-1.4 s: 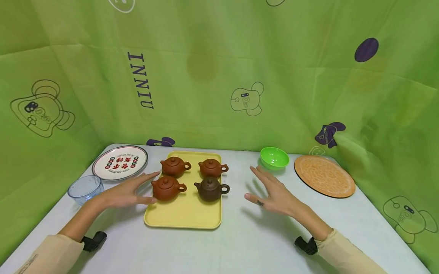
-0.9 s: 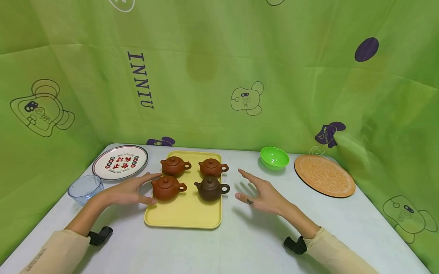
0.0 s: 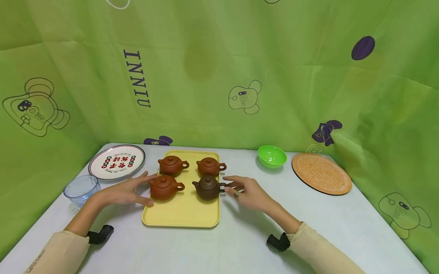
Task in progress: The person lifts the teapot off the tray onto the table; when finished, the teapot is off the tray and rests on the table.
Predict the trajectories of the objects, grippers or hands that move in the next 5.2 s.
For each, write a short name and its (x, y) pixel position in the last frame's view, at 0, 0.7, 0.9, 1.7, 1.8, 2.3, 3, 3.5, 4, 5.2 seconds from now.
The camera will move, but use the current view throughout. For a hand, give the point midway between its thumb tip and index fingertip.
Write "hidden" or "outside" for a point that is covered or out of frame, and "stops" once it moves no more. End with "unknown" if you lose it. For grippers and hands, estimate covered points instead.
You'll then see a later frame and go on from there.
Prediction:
dark brown clay teapot: (208, 189) (208, 189) (208, 189) (208, 189) (208, 189) (208, 189) (210, 187) (217, 183) (229, 180) (241, 175)
right hand: (224, 185) (223, 187) (222, 188) (223, 187) (223, 187) (223, 187) (226, 185) (233, 181) (244, 177) (257, 173)

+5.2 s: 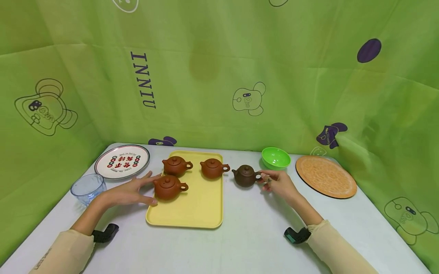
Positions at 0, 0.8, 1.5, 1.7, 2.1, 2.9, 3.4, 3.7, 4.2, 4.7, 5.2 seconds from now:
right hand: (260, 174) (260, 174) (263, 168) (264, 165) (260, 164) (248, 166) (230, 171) (219, 174) (204, 178) (195, 182) (184, 185)

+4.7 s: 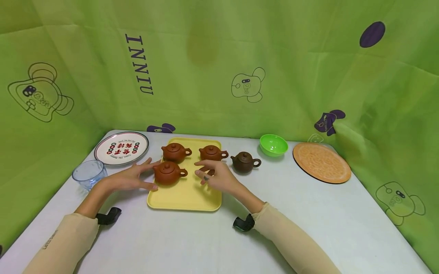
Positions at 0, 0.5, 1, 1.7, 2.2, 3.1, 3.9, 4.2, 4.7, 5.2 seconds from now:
reddish-brown clay teapot: (167, 173) (167, 173) (167, 173) (168, 173) (169, 173) (186, 175) (213, 173) (222, 174) (237, 173) (251, 174)
right hand: (194, 170) (184, 173) (180, 173) (180, 172) (182, 171) (199, 171) (228, 170) (237, 172) (252, 171) (266, 172)

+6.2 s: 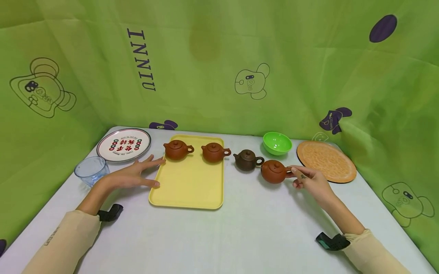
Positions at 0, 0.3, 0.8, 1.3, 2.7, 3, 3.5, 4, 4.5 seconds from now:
right hand: (289, 169) (293, 168) (295, 166) (292, 165) (293, 160) (286, 153) (256, 149) (235, 149) (226, 148)

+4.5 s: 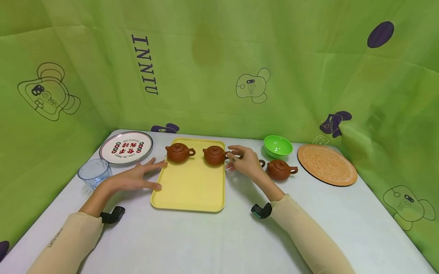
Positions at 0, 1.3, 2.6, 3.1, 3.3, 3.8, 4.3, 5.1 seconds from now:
reddish-brown clay teapot: (215, 156) (213, 157) (213, 157) (212, 157) (212, 157) (213, 158) (212, 159) (226, 167)
right hand: (227, 151) (220, 159) (221, 161) (221, 161) (221, 161) (222, 160) (223, 160) (240, 168)

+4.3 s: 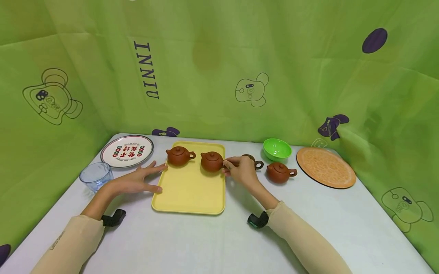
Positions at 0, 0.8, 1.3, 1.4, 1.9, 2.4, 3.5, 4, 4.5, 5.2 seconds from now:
reddish-brown clay teapot: (212, 161) (226, 170) (240, 178) (242, 180) (246, 184) stops
right hand: (223, 163) (240, 170) (255, 177) (257, 179) (261, 183) (262, 184) (263, 182) (262, 172) (236, 165) (207, 163)

